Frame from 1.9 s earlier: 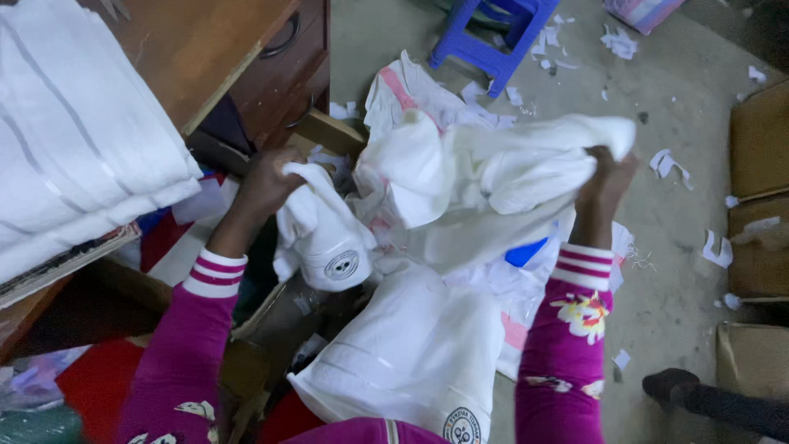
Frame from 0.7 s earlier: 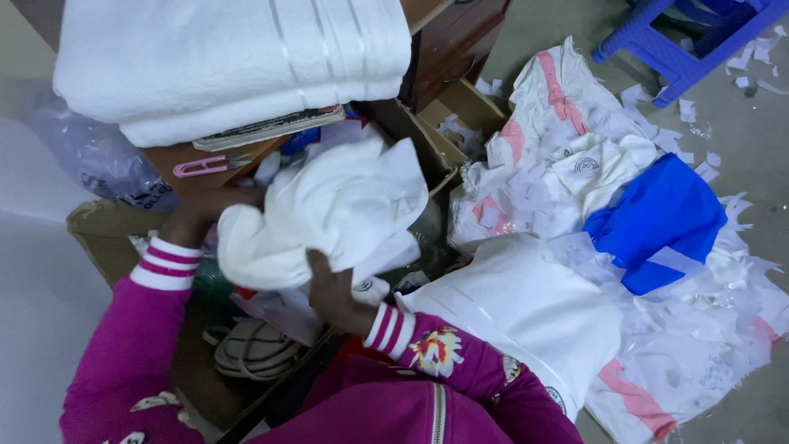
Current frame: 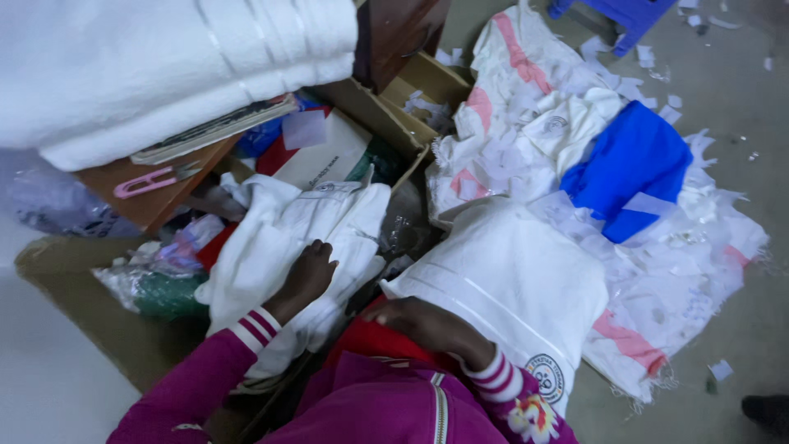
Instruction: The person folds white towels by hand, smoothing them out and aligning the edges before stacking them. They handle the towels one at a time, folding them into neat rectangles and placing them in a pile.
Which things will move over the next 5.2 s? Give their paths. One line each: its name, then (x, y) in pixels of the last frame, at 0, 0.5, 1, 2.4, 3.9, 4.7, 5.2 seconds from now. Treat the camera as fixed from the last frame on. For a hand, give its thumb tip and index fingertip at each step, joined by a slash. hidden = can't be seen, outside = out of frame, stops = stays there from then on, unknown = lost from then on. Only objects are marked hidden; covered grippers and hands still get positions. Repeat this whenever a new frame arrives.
small white cloth with logo: hidden (518, 177) (551, 171) (610, 162) (583, 200) (516, 300) (513, 287)
left hand: (335, 268)/(328, 259) (433, 212)/(432, 215) (542, 198)/(546, 200) (616, 191)/(606, 195) (588, 196)/(585, 179) (488, 406)/(517, 400) (528, 406)/(549, 351)
right hand: (377, 330)/(364, 330) (461, 341)/(441, 338) (544, 220)/(536, 229) (565, 201)/(582, 208) (589, 189)/(585, 180) (581, 369)/(561, 367) (571, 338)/(549, 344)

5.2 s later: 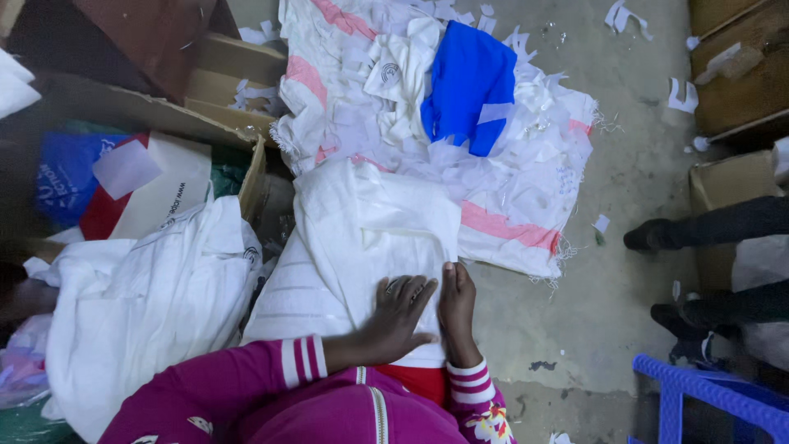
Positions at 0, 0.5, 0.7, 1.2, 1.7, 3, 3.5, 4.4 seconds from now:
small white cloth with logo: (388, 247) (393, 258) (399, 265) (430, 236) (451, 167) (378, 119) stops
left hand: (437, 348)/(436, 291) (366, 232)/(374, 236) (399, 211)/(396, 218) (429, 194)/(450, 162) (395, 120)/(407, 60) (336, 285)/(343, 288) (307, 338)/(323, 312) (181, 325)/(158, 315)
right hand: (455, 269)/(442, 282) (461, 273)/(452, 284) (428, 281)/(426, 275) (468, 230)/(452, 223) (483, 166)/(489, 174) outside/(342, 436) (435, 329)/(460, 325) (493, 319)/(493, 318)

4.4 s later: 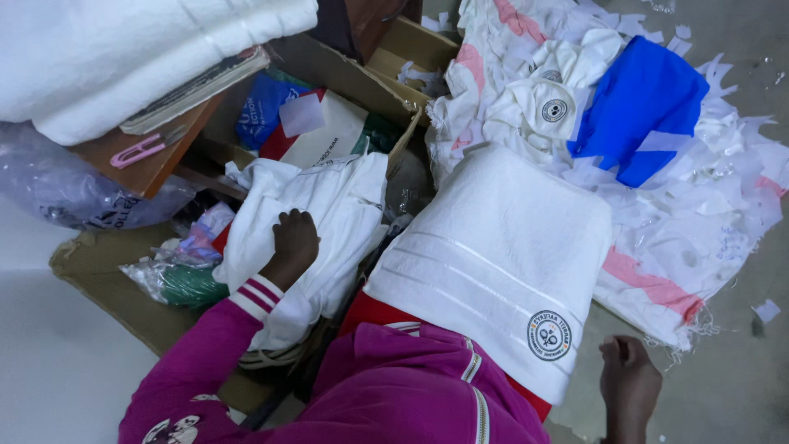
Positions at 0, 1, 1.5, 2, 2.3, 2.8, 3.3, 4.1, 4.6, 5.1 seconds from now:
white striped towel with logo: (302, 216) (326, 157) (564, 247) (579, 240) (606, 177) (634, 137) (618, 115) (513, 246) (602, 160) (493, 267)
left hand: (318, 246)/(305, 232) (395, 175)/(387, 155) (532, 345)/(535, 347) (525, 276)/(529, 275) (579, 236)/(578, 202) (617, 94)/(626, 51) (542, 49)/(553, 50) (415, 257)/(422, 257) (469, 107)/(477, 103) (392, 296)/(397, 293)
right hand: (611, 351)/(610, 352) (540, 282)/(546, 269) (516, 313)/(519, 309) (519, 283)/(545, 238) (649, 141)/(649, 141) (713, 138)/(696, 119) outside/(785, 117) (621, 347)/(615, 334) (779, 252)/(777, 241) (568, 382)/(571, 371)

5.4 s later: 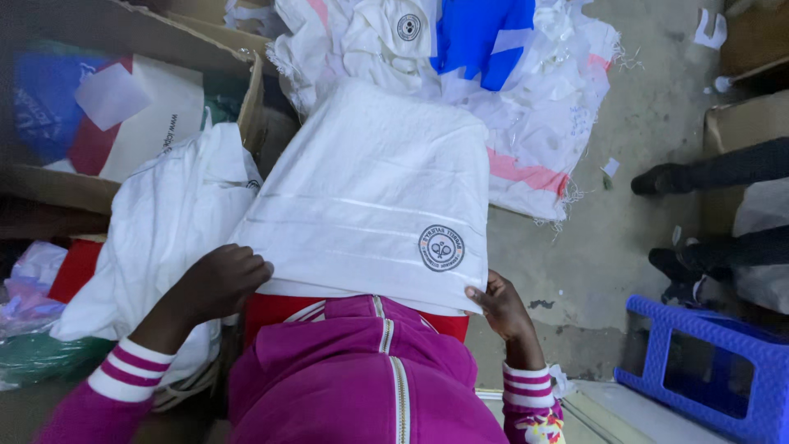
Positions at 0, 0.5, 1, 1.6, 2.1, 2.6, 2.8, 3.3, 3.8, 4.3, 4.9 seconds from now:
white striped towel with logo: (376, 203) (389, 208) (391, 198) (425, 114) (413, 133) (382, 183) (382, 178) (383, 185) (390, 185) (389, 182) (400, 196)
left hand: (261, 290)/(267, 287) (266, 300)/(275, 288) (264, 304)/(272, 293) (310, 22)/(316, 22) (264, 97)/(283, 83) (287, 256)/(298, 233) (283, 250)/(294, 236) (277, 245)/(292, 241) (291, 257)/(294, 243) (280, 227)/(293, 211) (259, 269)/(280, 253)
right hand: (462, 296)/(463, 284) (468, 308)/(486, 281) (449, 331)/(452, 299) (569, 137)/(566, 125) (557, 195)/(551, 173) (470, 285)/(471, 267) (474, 277)/(472, 266) (485, 280)/(476, 277) (475, 289)/(472, 274) (487, 274)/(472, 254) (471, 322)/(476, 311)

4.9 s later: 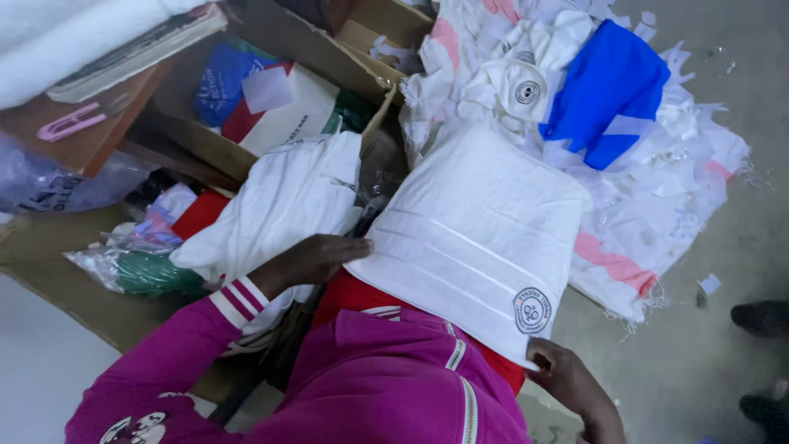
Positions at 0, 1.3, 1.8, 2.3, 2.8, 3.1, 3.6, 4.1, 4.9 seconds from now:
white striped towel with logo: (475, 241) (444, 257) stops
white striped towel with logo: hidden (409, 199) (488, 181) (542, 74) (604, 61) outside (558, 128) (585, 85) (640, 99)
left hand: (345, 262)/(369, 253) (526, 303)/(527, 285) (412, 112)/(421, 113) (428, 58)/(453, 54) outside outside (480, 39)/(486, 40) outside (591, 100)/(636, 20)
right hand: (524, 383)/(532, 374) (474, 289)/(496, 245) (571, 204)/(562, 198) (666, 132)/(649, 114) outside outside (671, 153)/(662, 137) (738, 117)/(734, 94) (759, 71)/(734, 51)

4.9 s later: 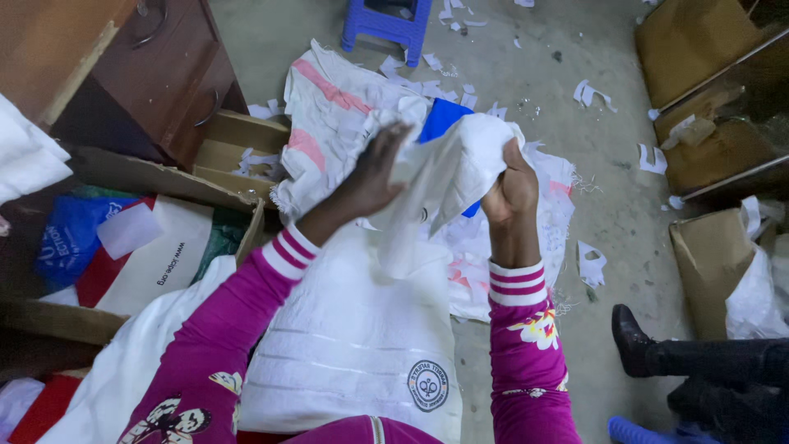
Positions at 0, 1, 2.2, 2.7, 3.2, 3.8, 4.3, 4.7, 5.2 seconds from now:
white striped towel with logo: (450, 179) (390, 191) (369, 243) (362, 307) (352, 319) (358, 335) (358, 338) (364, 332) (366, 334)
left hand: (409, 193)/(412, 134) (392, 161)/(392, 148) (273, 250)/(264, 229) (270, 343)/(269, 313) (233, 348)/(245, 343) (256, 414)/(269, 410) (242, 428)/(262, 419) (254, 428)/(251, 438) (162, 386)/(163, 371)
right hand: (514, 148)/(496, 134) (395, 238)/(414, 218) (481, 304)/(474, 300) (467, 378)/(449, 365) (491, 399)/(485, 392) outside/(446, 443) outside outside (474, 393)/(474, 389)

